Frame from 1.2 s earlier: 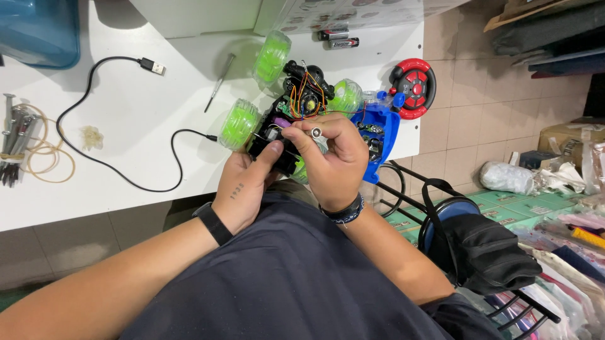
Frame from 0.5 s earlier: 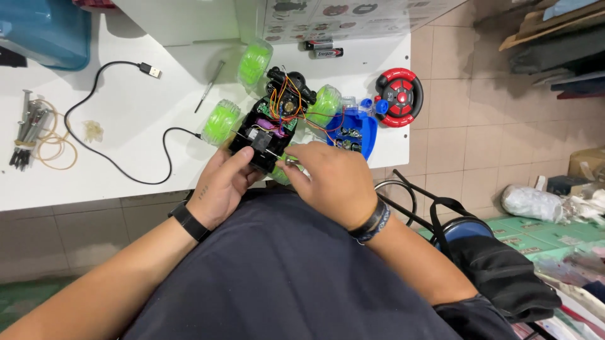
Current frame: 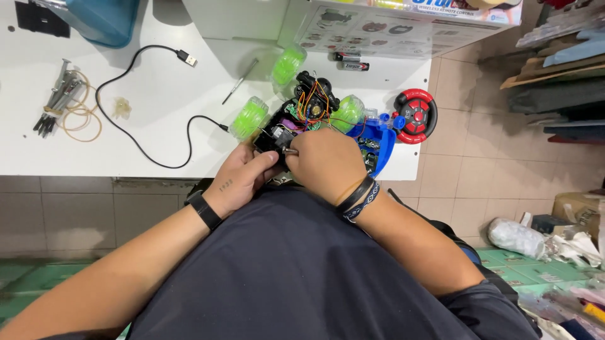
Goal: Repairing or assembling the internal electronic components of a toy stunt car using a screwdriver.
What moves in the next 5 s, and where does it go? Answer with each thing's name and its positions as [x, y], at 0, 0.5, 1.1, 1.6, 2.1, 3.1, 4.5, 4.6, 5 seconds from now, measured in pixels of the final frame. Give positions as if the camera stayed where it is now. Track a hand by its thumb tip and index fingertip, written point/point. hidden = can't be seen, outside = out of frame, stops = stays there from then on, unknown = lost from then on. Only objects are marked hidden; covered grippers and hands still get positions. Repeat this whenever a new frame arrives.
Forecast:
black toy car chassis with green wheels: [295, 121] [288, 119] [295, 123] [301, 120] [304, 121] [275, 119] [260, 106] [258, 104] [252, 110]
blue toy car body shell: [375, 144] [375, 144] [375, 144] [363, 154] [364, 149] [335, 128] [328, 99] stops
silver metal screwdriver: [290, 151] [297, 147] [324, 150] [396, 168] [391, 159] [361, 146] stops
left hand: [280, 152]/[280, 159] [281, 153]/[275, 167] [279, 155]/[281, 145] [281, 157]/[272, 167] [245, 109]/[230, 125] [250, 119]/[252, 119] [233, 110]/[238, 111] stops
right hand: [295, 154]/[303, 162] [296, 151]/[299, 156] [311, 152]/[318, 153] [372, 166]/[389, 166] [372, 151]/[371, 135] [352, 135]/[358, 120] [292, 141]/[294, 116] [284, 144]/[291, 118] [269, 132]/[278, 108]

